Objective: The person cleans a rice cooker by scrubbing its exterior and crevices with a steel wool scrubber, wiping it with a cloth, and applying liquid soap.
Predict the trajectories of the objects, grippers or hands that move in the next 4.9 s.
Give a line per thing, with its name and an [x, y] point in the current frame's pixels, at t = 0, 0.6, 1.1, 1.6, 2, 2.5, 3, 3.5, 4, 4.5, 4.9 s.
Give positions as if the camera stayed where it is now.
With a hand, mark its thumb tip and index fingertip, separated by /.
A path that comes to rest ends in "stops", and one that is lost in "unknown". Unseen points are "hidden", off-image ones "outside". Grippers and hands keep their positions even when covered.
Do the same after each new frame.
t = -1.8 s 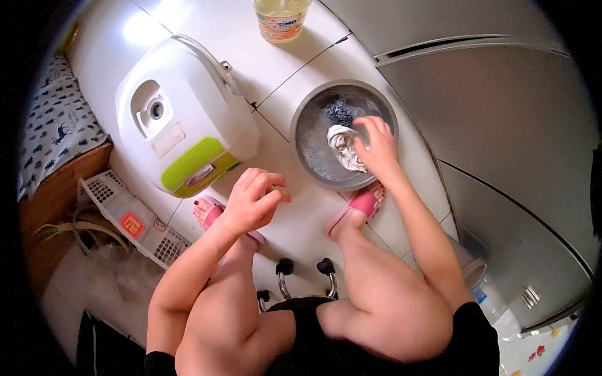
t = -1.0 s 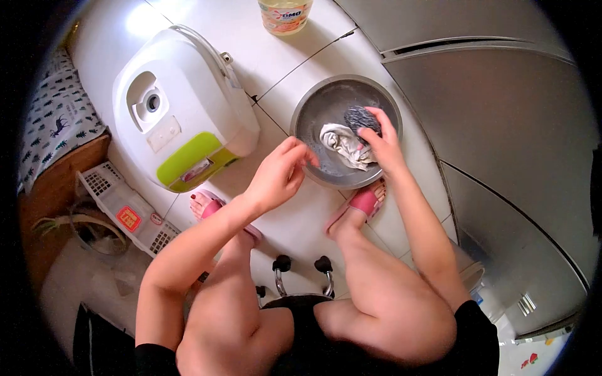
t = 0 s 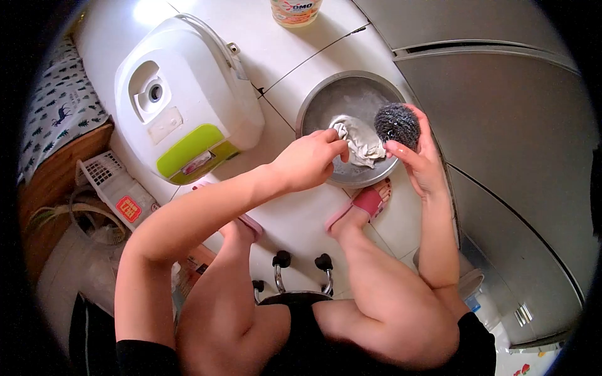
steel wool scrubber: [397, 127] [399, 123] [386, 127] [402, 117] [415, 128] [399, 137] [401, 141] [401, 134] [403, 131] [391, 135] [379, 144]
left hand: [325, 162]/[343, 157] [313, 170]/[329, 163] [314, 173]/[328, 168] [311, 174]/[327, 162] [309, 173]/[325, 161] [287, 183]/[303, 170] [290, 187]/[304, 175] [290, 188]/[303, 178] [292, 192]/[306, 182] [286, 190]/[299, 180] [321, 297]/[358, 248]
right hand: [389, 143]/[401, 106] [399, 133]/[405, 107] [390, 133]/[393, 113] [397, 131]/[415, 101] [408, 140]/[432, 116] [390, 150]/[417, 131] [391, 154]/[420, 132] [399, 147]/[420, 122] [402, 144]/[419, 120] [396, 151]/[406, 126] [385, 155]/[389, 135]

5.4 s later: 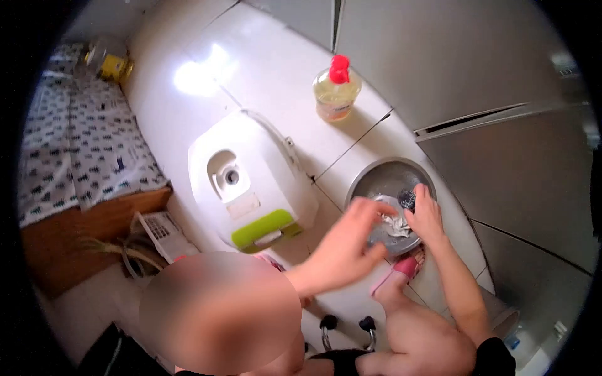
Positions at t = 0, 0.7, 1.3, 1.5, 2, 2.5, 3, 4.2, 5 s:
steel wool scrubber: [408, 199] [351, 99] [350, 98] [353, 101] [304, 218] [289, 228] [272, 191] [260, 189] [284, 244]
white and green rice cooker: [252, 181] [252, 181] [252, 181] [252, 181] [252, 181] [237, 188] [228, 207] [231, 225] [230, 222]
left hand: [377, 245]/[391, 211] [347, 57]/[344, 62] [346, 60]/[345, 65] [345, 59]/[343, 64] [217, 135]/[213, 121] [215, 158]/[202, 135] [192, 204]/[174, 203] [223, 208]/[205, 187] [224, 207]/[204, 186]
right hand: [408, 206]/[415, 189] [355, 99]/[350, 85] [356, 98]/[348, 82] [359, 99]/[350, 83] [311, 219]/[296, 196] [293, 229]/[280, 211] [274, 188]/[260, 182] [258, 194]/[252, 185] [281, 253]/[278, 245]

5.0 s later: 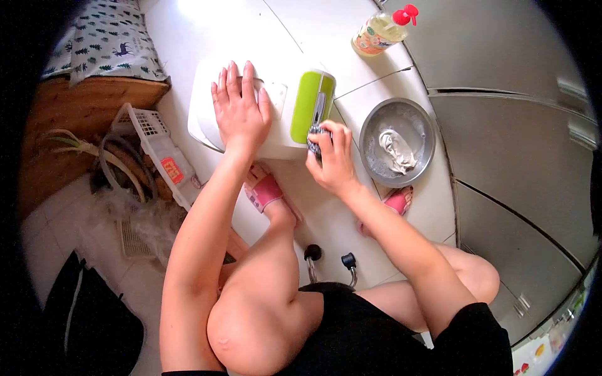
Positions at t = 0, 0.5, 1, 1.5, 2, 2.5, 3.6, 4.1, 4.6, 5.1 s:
steel wool scrubber: [318, 139] [337, 96] [307, 127] [285, 123] [285, 62] [289, 118] [302, 68] [302, 140] [303, 137] [337, 83]
white and green rice cooker: [265, 105] [266, 107] [265, 104] [265, 106] [264, 105] [264, 104] [260, 108] [261, 108] [267, 109] [281, 93]
left hand: [262, 89]/[248, 62] [261, 90]/[248, 62] [262, 89]/[248, 62] [258, 90]/[248, 62] [257, 91]/[248, 62] [256, 92]/[248, 63] [244, 103]/[242, 79] [237, 106]/[233, 82] [187, 111]/[190, 100] [219, 131]/[210, 124]
right hand: [310, 150]/[313, 138] [326, 95]/[335, 84] [309, 133]/[305, 120] [283, 137]/[281, 123] [282, 64]/[281, 55] [285, 132]/[282, 121] [298, 73]/[298, 63] [296, 156]/[294, 138] [294, 160]/[290, 133] [335, 114]/[327, 77]

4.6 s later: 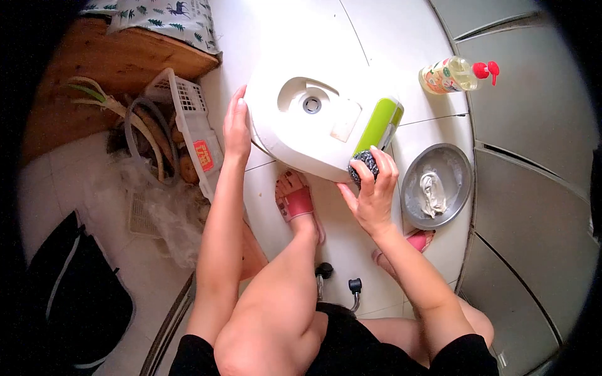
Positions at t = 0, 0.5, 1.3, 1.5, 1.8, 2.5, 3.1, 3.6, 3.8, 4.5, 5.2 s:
steel wool scrubber: [363, 166] [411, 121] [427, 133] [393, 150] [431, 127] [426, 135] [429, 132] [396, 141] [415, 127] [433, 103] [423, 104]
white and green rice cooker: [320, 118] [339, 106] [369, 108] [376, 107] [377, 107] [383, 109] [384, 109] [383, 109] [384, 108] [380, 106] [375, 101]
left hand: [240, 99]/[245, 87] [271, 132]/[261, 120] [372, 116]/[382, 88] stops
right hand: [344, 185]/[355, 161] [398, 151]/[405, 114] [414, 130]/[430, 124] [384, 152]/[395, 144] [427, 117]/[432, 117] [424, 123]/[426, 125] [426, 120]/[430, 124] [388, 146]/[395, 145] [405, 127]/[413, 127] [423, 99]/[427, 98] [418, 102]/[421, 99]

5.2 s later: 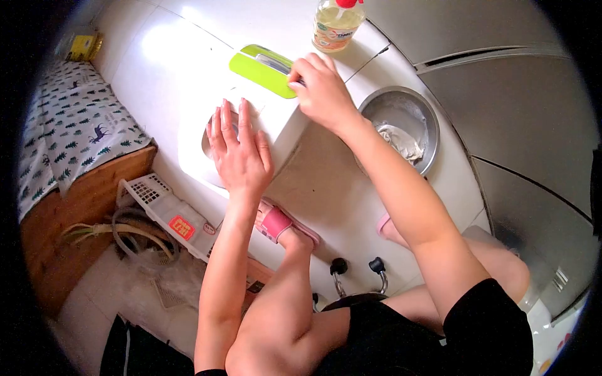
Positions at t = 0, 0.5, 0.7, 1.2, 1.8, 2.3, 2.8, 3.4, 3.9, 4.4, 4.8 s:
steel wool scrubber: [299, 81] [279, 71] [306, 95] [278, 75] [265, 138] [248, 142] [225, 164] [209, 161] [206, 144] [217, 167] [249, 143]
white and green rice cooker: [246, 118] [247, 120] [244, 118] [241, 119] [237, 124] [237, 128] [231, 131] [227, 133] [224, 138] [224, 139] [234, 131]
left hand: [257, 131]/[244, 100] [257, 132]/[244, 101] [257, 132]/[243, 101] [258, 131]/[242, 100] [232, 149]/[206, 127] [188, 151]/[177, 134] [188, 152]/[178, 134] [188, 153]/[179, 139] [191, 151]/[182, 138] [190, 153]/[180, 139] [197, 151]/[183, 132]
right hand: [294, 83]/[293, 78] [277, 75]/[277, 71] [300, 99]/[299, 92] [274, 80]/[277, 69] [277, 149]/[260, 132] [257, 156]/[236, 143] [233, 165]/[225, 158] [215, 162]/[208, 152] [205, 145]/[206, 133] [219, 166]/[212, 156] [246, 140]/[254, 121]

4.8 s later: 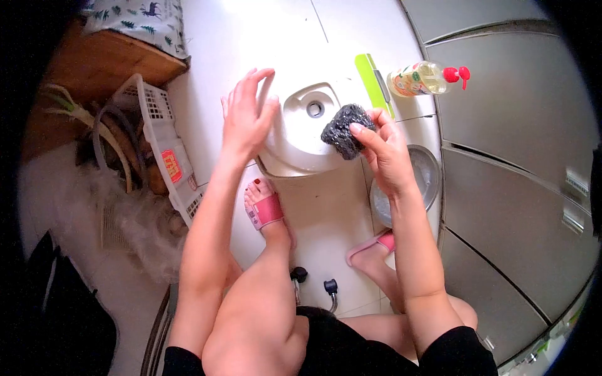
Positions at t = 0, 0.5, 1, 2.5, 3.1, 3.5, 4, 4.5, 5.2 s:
steel wool scrubber: [347, 131] [367, 153] [337, 156] [308, 163] [309, 160] [334, 161] [318, 165] [313, 165] [370, 139]
white and green rice cooker: [322, 108] [332, 123] [328, 132] [322, 134] stops
left hand: [271, 100]/[267, 73] [301, 172]/[267, 97] [306, 174]/[276, 109] [295, 170]/[279, 107] [299, 171]/[278, 106] [300, 172]/[272, 107] stops
right hand: [353, 127]/[359, 116] [362, 150]/[360, 138] [326, 159]/[335, 148] [313, 162]/[311, 151] [316, 165]/[307, 150] [343, 163]/[328, 156] [328, 166]/[313, 159] [322, 162]/[314, 153] [368, 148]/[362, 131]

